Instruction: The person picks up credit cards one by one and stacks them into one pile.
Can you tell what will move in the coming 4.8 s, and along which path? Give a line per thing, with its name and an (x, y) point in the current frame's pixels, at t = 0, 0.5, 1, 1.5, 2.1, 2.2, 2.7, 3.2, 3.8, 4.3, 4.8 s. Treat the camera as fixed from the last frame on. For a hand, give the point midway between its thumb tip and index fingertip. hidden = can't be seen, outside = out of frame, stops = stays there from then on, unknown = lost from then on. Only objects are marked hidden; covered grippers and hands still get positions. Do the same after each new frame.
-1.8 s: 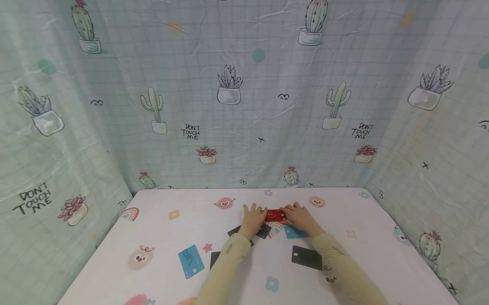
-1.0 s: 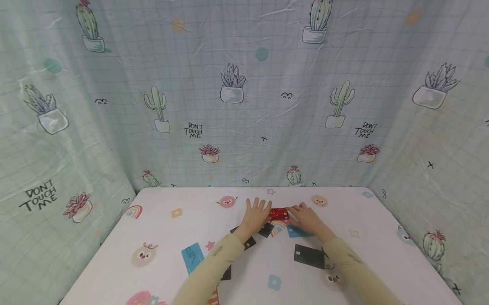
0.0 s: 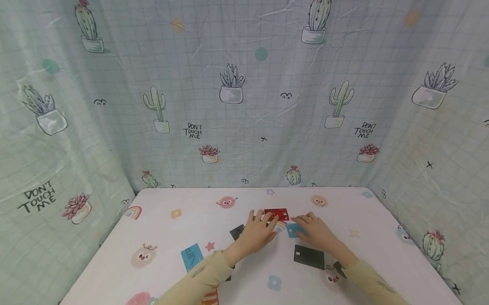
left hand: (276, 227) (284, 239) (296, 253) (303, 253) (301, 255) (301, 255) (302, 257) (302, 258) (302, 258) (298, 260) (298, 260)
right hand: (292, 228) (296, 236) (303, 249) (307, 254) (312, 256) (312, 256) (311, 257) (311, 258) stops

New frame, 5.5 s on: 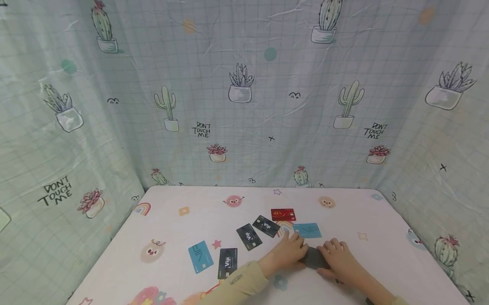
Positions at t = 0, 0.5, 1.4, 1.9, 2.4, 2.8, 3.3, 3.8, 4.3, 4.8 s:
black credit card: (316, 258) (315, 255) (312, 249) (310, 245) (308, 239) (306, 235) (303, 229) (298, 224) (295, 221) (292, 219)
left hand: (306, 259) (306, 254) (302, 248) (300, 243) (297, 239) (297, 235) (293, 229) (289, 224) (285, 222) (284, 219)
right hand: (317, 261) (317, 258) (315, 251) (312, 246) (310, 241) (310, 236) (307, 231) (301, 226) (297, 222) (295, 220)

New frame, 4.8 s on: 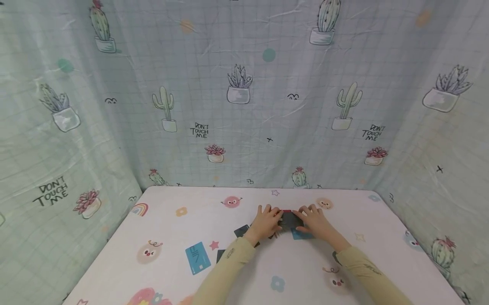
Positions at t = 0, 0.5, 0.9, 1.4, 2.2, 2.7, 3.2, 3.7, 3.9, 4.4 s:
black credit card: (290, 220) (289, 218) (287, 218) (287, 216) (284, 215) stops
left hand: (281, 221) (281, 219) (279, 218) (279, 217) (274, 216) stops

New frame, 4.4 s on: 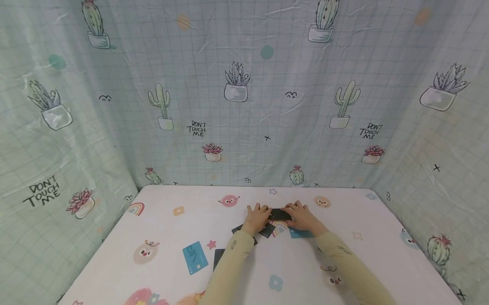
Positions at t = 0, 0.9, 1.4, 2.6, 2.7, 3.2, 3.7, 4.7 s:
left hand: (270, 216) (269, 216) (269, 216) (279, 215) (281, 215) (287, 222) (291, 231) (294, 232)
right hand: (282, 217) (282, 217) (282, 216) (292, 217) (293, 218) (298, 222) (303, 227) (308, 232)

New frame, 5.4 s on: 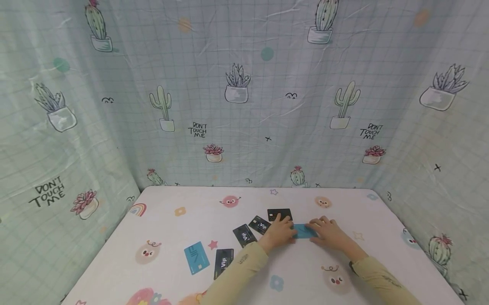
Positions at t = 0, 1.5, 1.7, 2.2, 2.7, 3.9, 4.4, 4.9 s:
blue credit card: (304, 230) (303, 233) (304, 233) (303, 232) (302, 232) (294, 226) (287, 221) (282, 215)
left hand: (296, 239) (295, 235) (296, 234) (295, 232) (294, 232) (285, 227) (279, 221) (274, 216)
right hand: (307, 233) (305, 235) (305, 234) (304, 234) (304, 233) (296, 227) (290, 222) (285, 216)

